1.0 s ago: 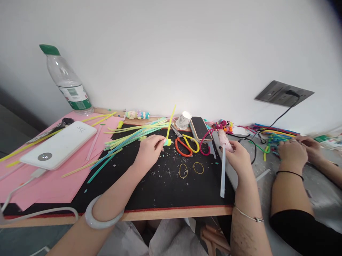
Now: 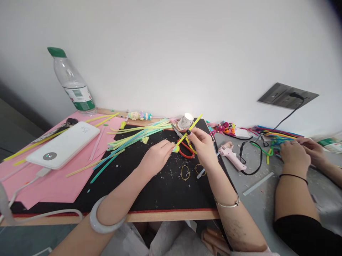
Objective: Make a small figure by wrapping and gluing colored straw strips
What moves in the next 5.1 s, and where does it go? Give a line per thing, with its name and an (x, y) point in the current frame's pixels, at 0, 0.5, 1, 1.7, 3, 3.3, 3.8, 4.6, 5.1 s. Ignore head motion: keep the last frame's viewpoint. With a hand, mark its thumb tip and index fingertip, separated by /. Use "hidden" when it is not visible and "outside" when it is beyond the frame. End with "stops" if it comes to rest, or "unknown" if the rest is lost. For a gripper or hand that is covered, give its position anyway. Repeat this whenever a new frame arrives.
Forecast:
small yellow and teal pipe-cleaner figure: (176, 149) (169, 142) (166, 140) (164, 138) (174, 149) (179, 161) (173, 151) (169, 147) (169, 145)
left hand: (173, 149)/(177, 148) (166, 141)/(168, 143) (165, 138)/(165, 139) (161, 138)/(160, 137) (174, 150)/(174, 147) (178, 156)/(172, 153) (172, 150)/(170, 147) (169, 147)/(169, 147) (168, 144)/(167, 144)
right hand: (188, 133)/(185, 133) (182, 142)/(179, 143) (174, 147)/(171, 149) (172, 148)/(172, 152) (181, 147)/(181, 145) (179, 147)/(181, 145) (181, 143)/(179, 145) (189, 140)/(186, 136) (229, 154)/(231, 147)

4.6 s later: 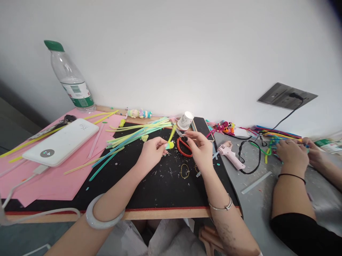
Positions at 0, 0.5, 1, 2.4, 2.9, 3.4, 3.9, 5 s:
pink hot glue gun: (228, 150) (226, 149) (230, 143) (192, 146) (191, 147) (203, 145) (227, 144) (227, 150)
left hand: (168, 145)/(169, 146) (168, 143)/(167, 143) (168, 142)/(167, 142) (166, 143)/(169, 144) (166, 142)/(168, 143) (166, 139)/(166, 139) (167, 139)/(167, 139) (169, 141)/(170, 141)
right hand: (189, 139)/(186, 134) (228, 153)/(231, 146) (229, 153)/(233, 146) (189, 151)/(184, 143) (188, 153)/(183, 145) (199, 150)/(194, 142) (228, 153)/(229, 147) (182, 143)/(177, 144)

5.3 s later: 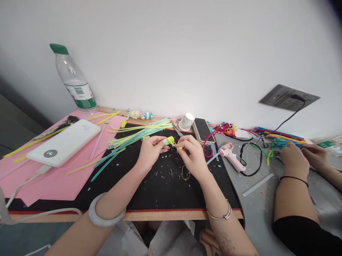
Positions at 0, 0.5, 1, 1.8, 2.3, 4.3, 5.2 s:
pink hot glue gun: (228, 152) (228, 152) (228, 152) (228, 152) (228, 152) (227, 150) (228, 139)
small yellow and teal pipe-cleaner figure: (170, 141) (169, 138) (171, 137) (178, 163) (175, 159) (171, 146) (171, 147)
left hand: (168, 140)/(168, 139) (164, 140)/(166, 137) (165, 142)/(167, 138) (178, 160)/(174, 159) (176, 157)/(172, 155) (169, 146)/(168, 147) (169, 146)/(168, 147)
right hand: (179, 148)/(175, 149) (179, 148)/(175, 149) (178, 149)/(179, 146) (183, 155)/(177, 154) (177, 152)/(176, 152) (229, 156)/(230, 150) (221, 148)/(222, 144)

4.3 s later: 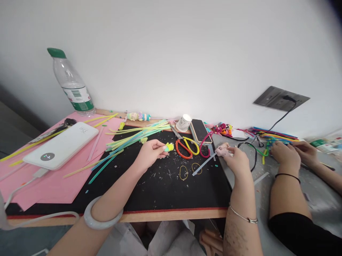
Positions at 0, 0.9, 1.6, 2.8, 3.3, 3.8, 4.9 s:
pink hot glue gun: (223, 150) (224, 140) (190, 152) (189, 153) (202, 149) (226, 148) (223, 152)
left hand: (167, 147)/(165, 148) (167, 147)/(165, 148) (171, 150)/(169, 150) (168, 147)/(168, 146) (164, 143)/(165, 142) (165, 142)/(165, 142) (169, 148)/(173, 148)
right hand: (225, 156)/(226, 150) (218, 147)/(219, 144) (188, 158)/(184, 153) (187, 159)/(181, 153) (199, 155)/(194, 148) (228, 157)/(229, 151) (176, 147)/(175, 147)

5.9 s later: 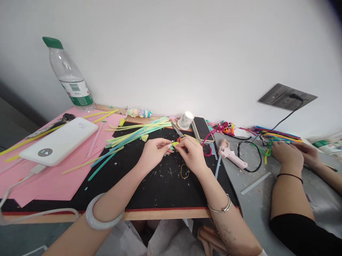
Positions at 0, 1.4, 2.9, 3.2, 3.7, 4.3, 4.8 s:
right hand: (178, 146)/(179, 151) (177, 146)/(175, 147) stops

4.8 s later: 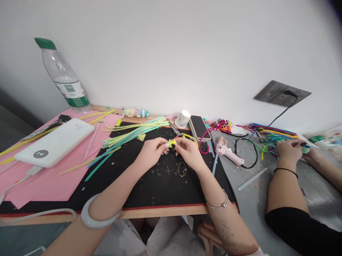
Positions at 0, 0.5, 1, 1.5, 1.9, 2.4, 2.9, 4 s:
left hand: (170, 144)/(171, 145) (171, 143)/(171, 145) (171, 142)/(170, 145) (171, 143)/(171, 146) (171, 142)/(170, 145) (172, 143)/(169, 137) (169, 143)/(169, 138) (171, 147)/(171, 143)
right hand: (173, 145)/(171, 143) (175, 147)/(171, 142) (175, 146)/(171, 138) (175, 146)/(174, 141) (175, 145)/(175, 141) (176, 142)/(176, 140) (183, 137)/(179, 141) (176, 142)/(175, 141)

